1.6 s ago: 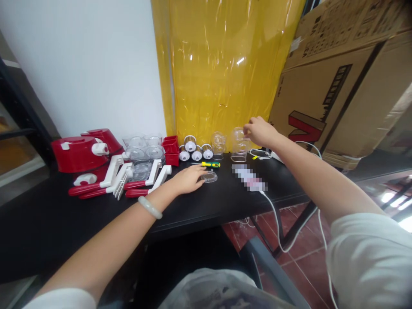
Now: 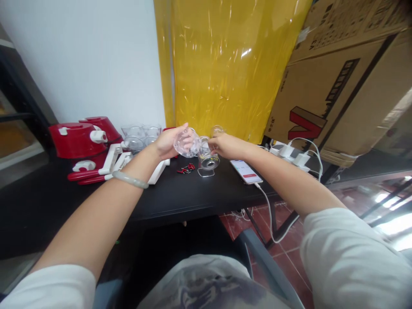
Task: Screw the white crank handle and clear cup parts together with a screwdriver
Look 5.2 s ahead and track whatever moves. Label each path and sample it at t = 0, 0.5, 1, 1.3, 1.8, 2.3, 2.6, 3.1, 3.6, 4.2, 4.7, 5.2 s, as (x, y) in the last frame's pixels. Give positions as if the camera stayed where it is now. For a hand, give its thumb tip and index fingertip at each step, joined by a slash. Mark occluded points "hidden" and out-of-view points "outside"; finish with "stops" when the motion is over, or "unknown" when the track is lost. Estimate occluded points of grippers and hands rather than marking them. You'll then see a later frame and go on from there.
clear plastic lid: (187, 142) (193, 142) (196, 140) (206, 144) (206, 143) (206, 144) (207, 144) (207, 145) (204, 150) (204, 151) (202, 150) (204, 146)
left hand: (190, 121)/(184, 138) (194, 126)/(198, 136) unknown
right hand: (213, 152)/(212, 153) (201, 150)/(180, 132) (202, 149)/(185, 127) (211, 144)/(205, 127) (212, 149)/(205, 136) (212, 148)/(204, 136) (212, 150)/(203, 139) (206, 156)/(197, 138) (200, 162)/(192, 141) (200, 162)/(192, 141) (197, 160)/(191, 140) (194, 173)/(190, 170)

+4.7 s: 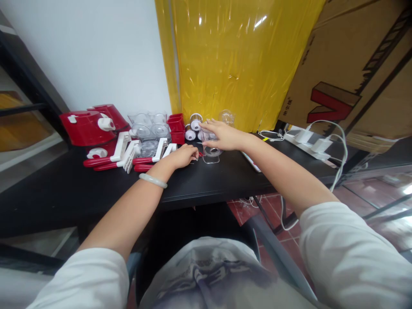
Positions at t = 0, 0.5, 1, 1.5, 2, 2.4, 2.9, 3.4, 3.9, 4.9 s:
green and yellow screwdriver: hidden (219, 145) (219, 145) (219, 145) (219, 145) (219, 145) (221, 140) (223, 135) (225, 129) (219, 118)
small metal screw: hidden hidden hidden hidden hidden hidden (192, 144) (199, 160) (196, 151) (190, 129)
left hand: (194, 158)/(196, 159) (194, 158)/(197, 158) (193, 159)/(196, 160) (194, 160)/(196, 160) (188, 151)/(189, 151) (189, 152)/(189, 150) (188, 148)/(193, 145) (199, 163)/(199, 162) (192, 153)/(196, 153) (190, 132)/(185, 129)
right hand: (204, 146)/(197, 125) (201, 159)/(197, 156) (201, 162)/(200, 160) (199, 162)/(199, 159) (195, 165)/(193, 165) (194, 161)/(191, 161) (219, 132)/(218, 131) (215, 146)/(216, 141) (219, 132)/(220, 130) (234, 116)/(234, 111)

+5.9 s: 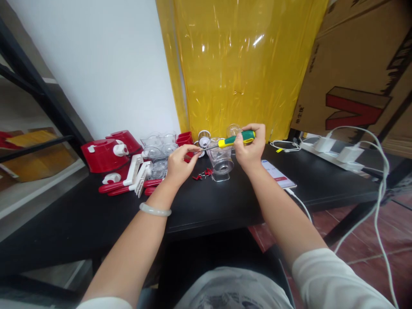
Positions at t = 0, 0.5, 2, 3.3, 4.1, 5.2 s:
clear plastic cup housing: (221, 163) (221, 163) (218, 157) (211, 157) (212, 165) (212, 157)
clear plastic lid: (220, 152) (220, 152) (212, 154) (204, 157) (205, 162) (206, 158)
green and yellow screwdriver: (228, 142) (228, 141) (236, 120) (237, 123) (240, 136) hidden
left hand: (199, 153)/(199, 151) (198, 153)/(198, 150) (222, 168)/(201, 152) (215, 165)/(205, 148) (215, 170)/(210, 153) (212, 166)/(209, 147)
right hand: (238, 135)/(243, 131) (238, 135)/(243, 131) (242, 102)/(249, 99) (244, 105)/(249, 105) (248, 121)/(253, 124) unknown

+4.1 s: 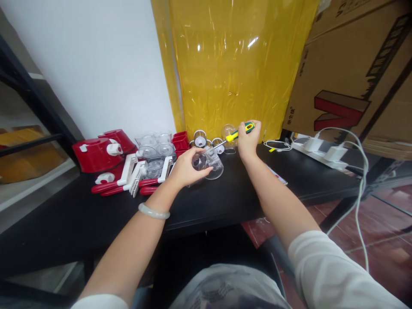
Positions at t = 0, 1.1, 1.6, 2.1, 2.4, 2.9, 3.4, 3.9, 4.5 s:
clear plastic cup housing: (208, 164) (206, 157) (204, 162) (204, 167) (204, 167) (203, 167) (199, 165) (196, 167) (196, 167)
clear plastic lid: (201, 161) (201, 158) (197, 159) (196, 159) (196, 159) (196, 158) (191, 156) (188, 157) (188, 157)
green and yellow screwdriver: (234, 136) hidden (230, 141) (229, 147) (229, 145) (228, 145) (224, 144) (221, 145) (220, 146)
left hand: (211, 169)/(206, 152) (208, 166)/(204, 146) (207, 168)/(197, 150) (207, 168)/(198, 154) (206, 166)/(200, 152) (204, 163)/(198, 151) (197, 159)/(193, 151) (196, 158)/(191, 152) (194, 158)/(190, 153)

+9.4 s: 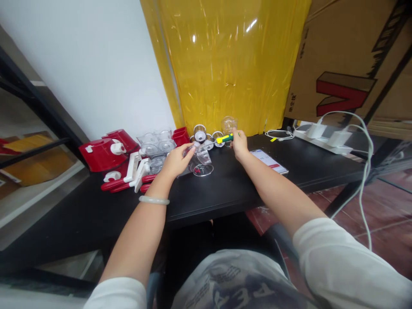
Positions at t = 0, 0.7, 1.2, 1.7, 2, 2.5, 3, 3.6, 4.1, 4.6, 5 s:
left hand: (194, 148)/(194, 144) (194, 148)/(194, 144) (194, 148)/(194, 144) (195, 148)/(194, 145) (195, 148)/(194, 144) (195, 149)/(194, 145) (194, 149)/(194, 144) (195, 149)/(194, 145) (194, 149)/(191, 144) (199, 157)/(188, 150) (201, 157)/(189, 159)
right hand: (232, 124)/(233, 133) (233, 129)/(233, 133) (236, 132)/(231, 134) (237, 128)/(232, 134) (233, 132)/(232, 133) (235, 133)/(231, 133) (237, 130)/(232, 134) (232, 125)/(232, 134) (234, 132)/(232, 133) (237, 126)/(231, 133) (232, 126)/(233, 134)

